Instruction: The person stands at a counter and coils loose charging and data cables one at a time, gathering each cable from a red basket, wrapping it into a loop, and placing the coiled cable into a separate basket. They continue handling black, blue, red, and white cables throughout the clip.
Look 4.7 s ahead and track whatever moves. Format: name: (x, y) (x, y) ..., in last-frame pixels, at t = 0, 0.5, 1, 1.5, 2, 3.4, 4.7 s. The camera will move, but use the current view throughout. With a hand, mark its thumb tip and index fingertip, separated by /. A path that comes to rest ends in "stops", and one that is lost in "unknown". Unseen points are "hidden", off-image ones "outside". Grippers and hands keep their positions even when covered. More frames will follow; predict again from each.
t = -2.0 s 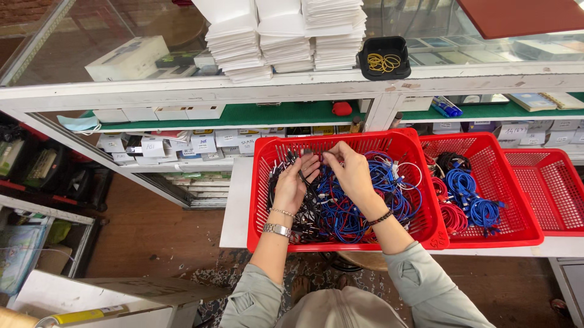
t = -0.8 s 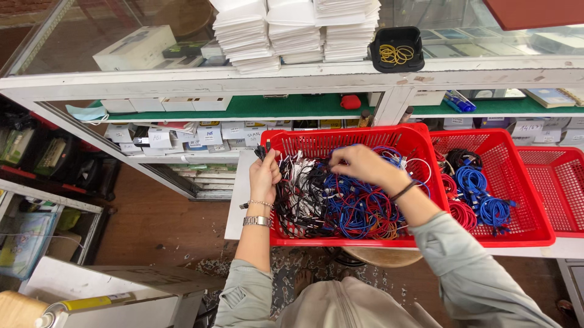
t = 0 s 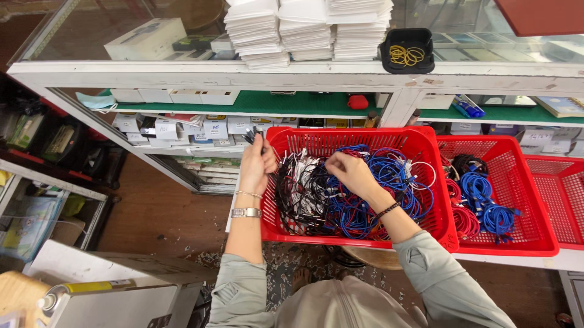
bundle of black cables: (268, 169) (273, 175) (305, 179) (307, 179) (305, 175) (301, 169) (291, 177)
black cable: hidden (326, 179) (335, 159) (349, 146) (319, 169) hidden hidden
left hand: (258, 136)/(266, 149) (272, 151)/(279, 155) (302, 157)/(312, 159) (306, 156)/(319, 159) (293, 154)/(301, 158) (298, 148)/(308, 160) (291, 147)/(297, 157)
right hand: (328, 167)/(330, 165) (325, 176)/(328, 179) (339, 149)/(340, 150) (371, 126)/(364, 130) (340, 152)/(334, 156) (332, 142)/(325, 139) (348, 138)/(350, 142)

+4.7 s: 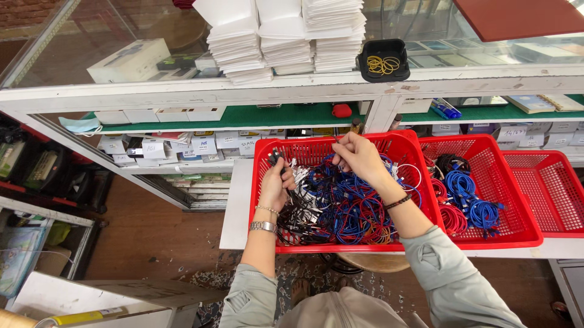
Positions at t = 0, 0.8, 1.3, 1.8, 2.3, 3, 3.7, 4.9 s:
bundle of black cables: (283, 187) (264, 179) (256, 184) (270, 183) (288, 177) (259, 188) (268, 183) (251, 201)
black cable: hidden hidden hidden (310, 138) (293, 173) hidden hidden hidden
left hand: (281, 157)/(288, 167) (235, 145)/(247, 153) (242, 151)/(250, 160) (262, 149)/(269, 159) (286, 151)/(292, 159) (250, 155)/(256, 163) (260, 153)/(267, 161) (245, 165)/(250, 173)
right hand: (336, 145)/(338, 149) (312, 199)/(311, 205) (310, 199)/(298, 192) (322, 142)/(325, 143) (296, 184)/(301, 176) (310, 210)/(304, 199) (326, 144)/(326, 146) (295, 175)/(293, 177)

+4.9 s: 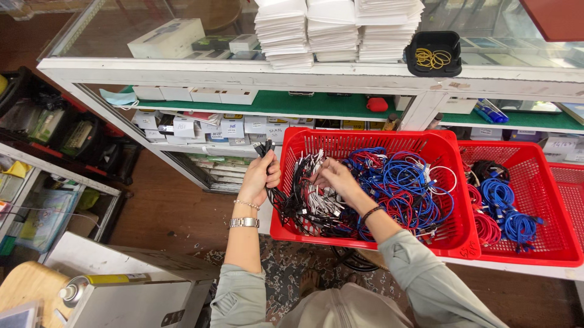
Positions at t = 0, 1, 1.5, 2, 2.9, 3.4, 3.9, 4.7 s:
bundle of black cables: (273, 189) (316, 178) (321, 180) (318, 186) (324, 182) (321, 183) (337, 176) (300, 188)
black cable: hidden hidden (334, 156) (357, 117) (343, 158) (328, 195) hidden hidden
left hand: (270, 152)/(274, 161) (323, 158)/(325, 165) (329, 162)/(331, 171) (323, 164)/(327, 173) (325, 159)/(332, 177) (324, 162)/(330, 168) (345, 170)/(350, 176) (306, 159)/(306, 169)
right hand: (319, 167)/(316, 169) (337, 190)/(326, 175) (337, 156)/(337, 156) (392, 82)/(389, 85) (365, 141)/(358, 150) (346, 197)/(337, 206) (336, 165)/(351, 141) (336, 151)/(339, 156)

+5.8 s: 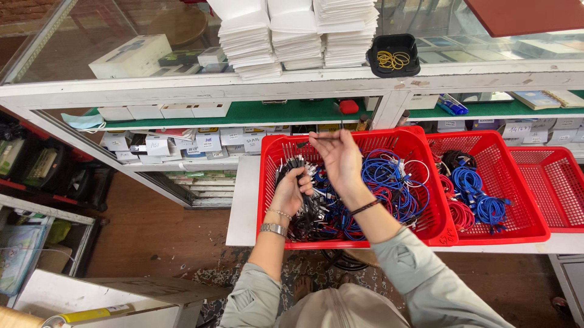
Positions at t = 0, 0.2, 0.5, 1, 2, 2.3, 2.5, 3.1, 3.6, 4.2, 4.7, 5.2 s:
bundle of black cables: (297, 188) (298, 182) (294, 186) (275, 193) (293, 188) (289, 184) (291, 185) (291, 185) (291, 186) (276, 190) (296, 181) (296, 183)
black cable: (321, 138) (312, 159) (309, 173) hidden hidden hidden hidden hidden hidden hidden hidden hidden
black cable: hidden hidden hidden hidden (332, 134) (302, 172) (303, 172) (307, 173) hidden hidden hidden hidden
black cable: hidden hidden hidden hidden hidden hidden hidden hidden hidden hidden (325, 149) (345, 126)
left hand: (302, 166)/(305, 173) (297, 162)/(305, 170) (292, 161)/(301, 169) (260, 157)/(269, 168) (289, 155)/(296, 168) (288, 148)/(295, 162) (284, 151)/(294, 165) (280, 155)/(287, 164) (276, 156)/(281, 163) (276, 158)/(277, 171) (298, 153)/(302, 165) (279, 155)/(297, 170)
right hand: (344, 130)/(335, 137) (334, 153)/(328, 159) (327, 167)/(322, 173) (338, 175)/(342, 175) (338, 153)/(336, 147) (313, 191)/(314, 180) (324, 164)/(325, 161) (324, 167)/(326, 171) (312, 192)/(312, 202) (332, 178)/(334, 180) (330, 158)/(321, 149) (349, 125)/(348, 119)

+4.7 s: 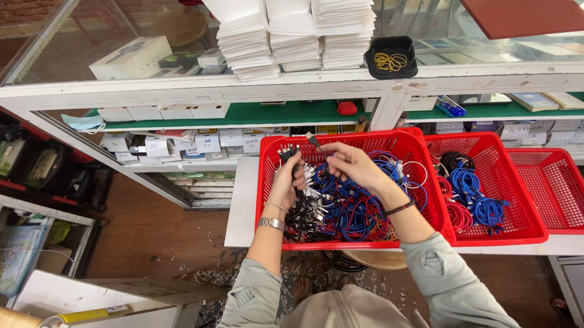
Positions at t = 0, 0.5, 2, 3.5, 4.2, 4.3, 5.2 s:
bundle of black cables: (295, 182) (294, 184) (277, 197) (276, 193) (287, 192) (291, 192) (294, 188)
black cable: (324, 150) (344, 127) hidden hidden hidden hidden hidden
black cable: hidden hidden hidden hidden (319, 146) (310, 155) (305, 171)
left hand: (297, 155)/(301, 166) (278, 156)/(296, 171) (275, 166)/(273, 180) (267, 160)/(273, 170) (290, 160)/(288, 174) (289, 156)/(296, 170) (295, 159)/(304, 168)
right hand: (329, 160)/(320, 151) (347, 127)/(347, 121) (323, 187)/(321, 185) (322, 186)/(316, 187) (321, 174)/(311, 157) (313, 184)/(305, 169) (319, 160)/(314, 162)

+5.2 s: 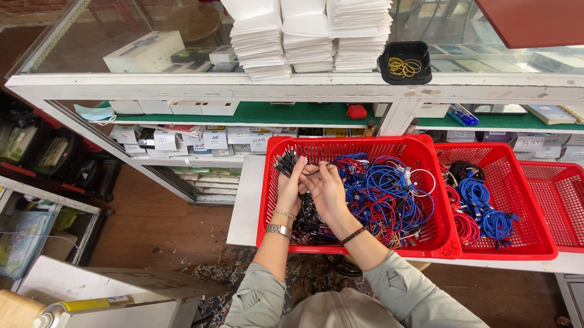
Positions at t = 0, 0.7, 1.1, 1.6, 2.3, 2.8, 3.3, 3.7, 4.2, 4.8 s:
bundle of black cables: (298, 190) (277, 187) (277, 189) (294, 194) (298, 196) (298, 194) (275, 195) (278, 195) (293, 192) (295, 192)
black cable: hidden hidden hidden (346, 142) (311, 182) hidden hidden hidden hidden hidden
black cable: hidden hidden hidden hidden hidden hidden hidden (337, 189) (333, 140) (319, 171)
left hand: (300, 160)/(309, 170) (255, 153)/(264, 164) (261, 153)/(268, 166) (295, 161)/(298, 173) (286, 155)/(296, 173) (286, 158)/(292, 170) (256, 157)/(266, 169) (267, 158)/(275, 171) (289, 156)/(295, 170) (290, 160)/(295, 173)
right hand: (325, 163)/(319, 165) (312, 193)/(311, 201) (331, 183)/(334, 170) (353, 135)/(343, 142) (334, 169)/(326, 175) (328, 182)/(322, 188) (335, 201)/(342, 195) (335, 177)/(333, 182) (341, 137)/(335, 142) (329, 170)/(324, 175)

